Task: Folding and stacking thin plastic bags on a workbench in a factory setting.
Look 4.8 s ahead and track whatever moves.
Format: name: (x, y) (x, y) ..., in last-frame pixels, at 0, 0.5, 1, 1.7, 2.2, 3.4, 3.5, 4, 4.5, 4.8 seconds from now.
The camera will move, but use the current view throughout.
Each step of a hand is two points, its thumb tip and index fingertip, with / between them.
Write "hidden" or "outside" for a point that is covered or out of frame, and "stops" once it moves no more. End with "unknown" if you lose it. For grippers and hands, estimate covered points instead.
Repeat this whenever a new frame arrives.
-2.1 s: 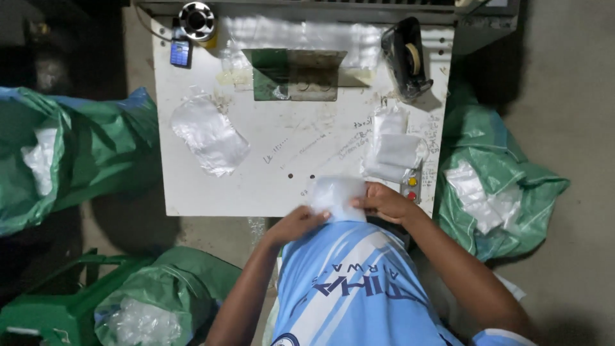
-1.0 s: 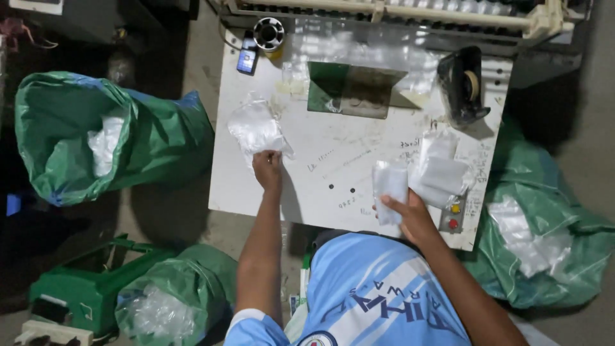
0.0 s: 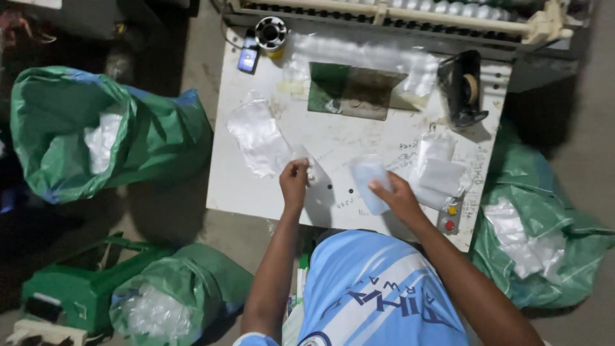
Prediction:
stack of clear plastic bags: (372, 185) (361, 185) (382, 181) (384, 201) (370, 192) (367, 221) (370, 218) (393, 182) (397, 209) (402, 215)
single clear plastic bag: (301, 165) (349, 193) (368, 182) (384, 201) (370, 192) (367, 221) (370, 218) (393, 182) (397, 209) (402, 215)
left hand: (306, 162)/(307, 163) (345, 178)/(345, 182) (363, 171)/(364, 179) (388, 185)/(386, 189) (368, 212)/(368, 187) (365, 211)/(359, 205) (369, 208)/(364, 205) (383, 189)/(380, 186) (394, 212)/(397, 209) (394, 219)/(394, 220)
right hand: (368, 184)/(370, 178) (361, 185)/(361, 175) (383, 181)/(386, 173) (377, 202)/(375, 204) (371, 194)/(376, 195) (373, 209)/(376, 206) (380, 207)/(383, 197) (465, 115)/(469, 124) (467, 146)/(465, 151) (410, 194)/(405, 198)

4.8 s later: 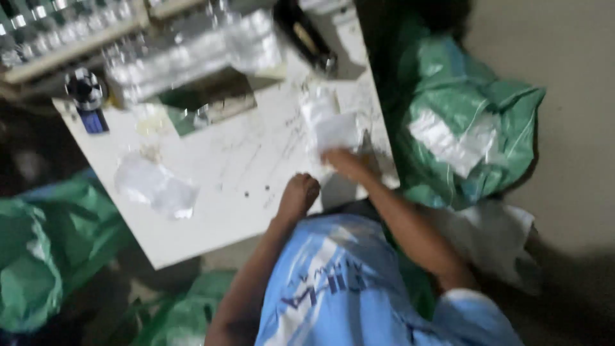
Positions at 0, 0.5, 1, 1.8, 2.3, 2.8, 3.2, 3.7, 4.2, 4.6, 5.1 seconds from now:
stack of clear plastic bags: (321, 181) (406, 153) (442, 118) (445, 49) hidden hidden hidden hidden hidden hidden hidden
green woven sack: (432, 62) (432, 62) (432, 62) (452, 18) (419, 30) (453, 26) (484, 12) (461, 31) stops
single clear plastic bag: (321, 181) (406, 153) (442, 118) (445, 49) hidden hidden hidden hidden hidden hidden hidden
left hand: (316, 189)/(316, 190) (397, 147)/(384, 140) (415, 93)/(413, 97) outside/(473, 11) outside outside outside (430, 19)/(410, 12) (409, 98)/(404, 84) (323, 148)/(316, 141) (310, 155)/(305, 150)
right hand: (322, 154)/(323, 158) (394, 142)/(410, 157) (443, 123)/(462, 115) (439, 66)/(455, 40) (460, 68)/(449, 77) (521, 62)/(514, 59) (489, 42)/(501, 30) (465, 49)/(464, 49) (431, 117)/(430, 113) (477, 117)/(477, 110) (360, 116)/(383, 107)

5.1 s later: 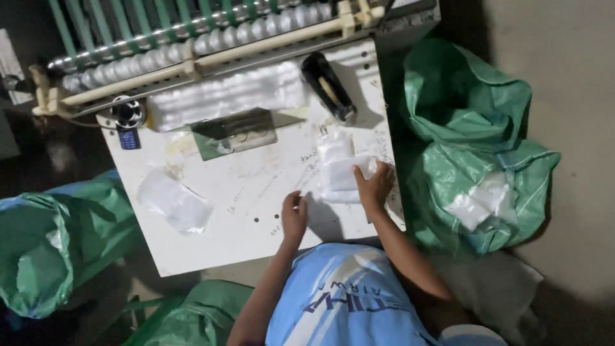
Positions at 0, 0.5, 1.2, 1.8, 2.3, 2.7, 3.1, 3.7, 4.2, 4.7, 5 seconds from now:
stack of clear plastic bags: hidden hidden (238, 91) (258, 102) (269, 181) (258, 279) (252, 291) (247, 262) (255, 252) (254, 237) (218, 252)
stack of clear plastic bags: hidden hidden (192, 111) (122, 136) (266, 175) (259, 190) stops
single clear plastic bag: hidden hidden hidden hidden hidden hidden hidden hidden (154, 223) (146, 227) (210, 234)
left hand: (302, 199)/(299, 193) (281, 190)/(282, 188) (162, 111)/(178, 122) (137, 133)/(134, 141) (263, 174)/(247, 173) (286, 261)/(276, 230) (287, 280)/(268, 250) (271, 227)/(273, 239) (209, 208)/(201, 212) (205, 204)/(197, 209) (228, 207)/(228, 208)
right hand: (354, 169)/(377, 163) (343, 175)/(349, 163) (277, 66)/(305, 79) (308, 123)/(308, 102) (307, 168)/(320, 146) (301, 260)/(298, 249) (293, 262)/(292, 269) (275, 237)/(280, 225) (286, 223)/(290, 210) (286, 213)/(291, 198) (258, 223)/(263, 213)

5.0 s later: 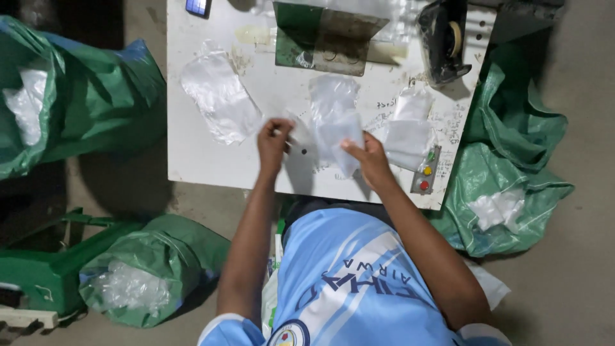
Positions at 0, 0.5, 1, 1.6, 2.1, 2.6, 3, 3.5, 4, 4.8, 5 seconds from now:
stack of clear plastic bags: (342, 142) (316, 157) (297, 168) (383, 158) (398, 167) stops
stack of clear plastic bags: (332, 108) (332, 108) (332, 108) (336, 105) (363, 141) (353, 192) (341, 154) (353, 148) (353, 145) (336, 146) (342, 144)
single clear plastic bag: (296, 133) (315, 159) (292, 167) (383, 158) (398, 167) stops
single clear plastic bag: hidden hidden hidden hidden hidden hidden hidden (221, 96) (224, 95) (320, 144) (334, 152)
left hand: (291, 123)/(289, 125) (301, 136)/(306, 143) (306, 155)/(307, 157) (338, 114)/(307, 103) (359, 161)/(346, 147) (348, 179)/(347, 198) (342, 154)/(341, 162) (257, 117)/(250, 120) (262, 125)/(250, 120) (307, 130)/(315, 141) (323, 133)/(325, 142)
right hand: (341, 144)/(346, 136) (320, 161)/(313, 153) (308, 169)/(303, 167) (411, 153)/(409, 154) (371, 168)/(394, 126) (361, 205)/(356, 183) (340, 167)/(352, 156) (348, 155)/(351, 135) (346, 140)/(351, 133) (331, 144)/(336, 134) (340, 141)/(342, 139)

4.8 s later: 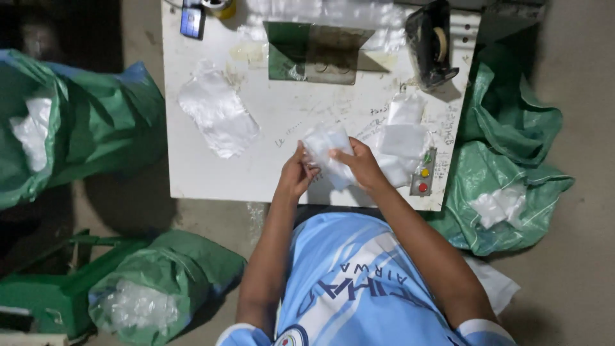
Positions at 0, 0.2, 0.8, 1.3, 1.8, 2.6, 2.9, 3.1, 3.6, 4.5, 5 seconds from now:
stack of clear plastic bags: (332, 156) (338, 153) (344, 168) (339, 170) (328, 170) (331, 189) (331, 189) (332, 188) (341, 138) (374, 166) (526, 107)
single clear plastic bag: (316, 154) (331, 161) (346, 168) (340, 169) (328, 169) (331, 189) (331, 188) (333, 187) (342, 138) (374, 166) (526, 107)
left hand: (303, 141)/(311, 151) (318, 143)/(322, 152) (342, 149)/(342, 150) (336, 180)/(338, 160) (326, 162)/(323, 149) (327, 178)/(323, 175) (327, 175)/(320, 168) (331, 177)/(325, 176) (337, 144)/(340, 140) (372, 146)/(364, 150) (349, 165)/(346, 162)
right hand: (327, 153)/(331, 144) (336, 151)/(337, 148) (338, 166)/(334, 168) (350, 157)/(352, 162) (332, 195)/(331, 182) (336, 179)/(339, 175) (336, 176)/(339, 172) (340, 174)/(341, 166) (448, 62)/(469, 75) (378, 152)/(379, 158) (494, 141)/(497, 144)

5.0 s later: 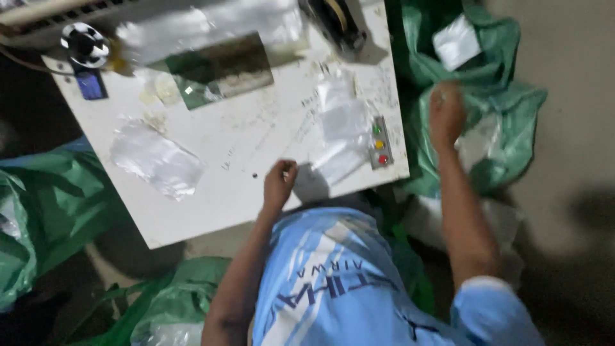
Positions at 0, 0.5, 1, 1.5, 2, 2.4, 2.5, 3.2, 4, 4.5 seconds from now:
stack of clear plastic bags: (341, 163) (290, 185) (273, 190) (277, 197) (261, 174) (282, 152) (286, 155) (326, 181) (444, 56) hidden
single clear plastic bag: (341, 163) (290, 185) (273, 190) (277, 197) (261, 174) (282, 152) (286, 155) (326, 181) (444, 56) hidden
left hand: (295, 166)/(293, 164) (287, 176)/(285, 166) (272, 182)/(268, 179) (270, 187)/(266, 186) (253, 174)/(247, 174) (272, 164)/(271, 164) (280, 167)/(277, 164) (313, 166)/(307, 164) (279, 240)/(282, 243) (301, 281)/(300, 278)
right hand: (436, 89)/(441, 90) (297, 178)/(292, 161) (286, 200)/(277, 192) (273, 187)/(282, 185) (362, 46)/(362, 54) (365, 57)/(369, 61) (377, 54)/(383, 57) (320, 163)/(335, 164) (454, 119)/(457, 128) (378, 181)/(372, 185)

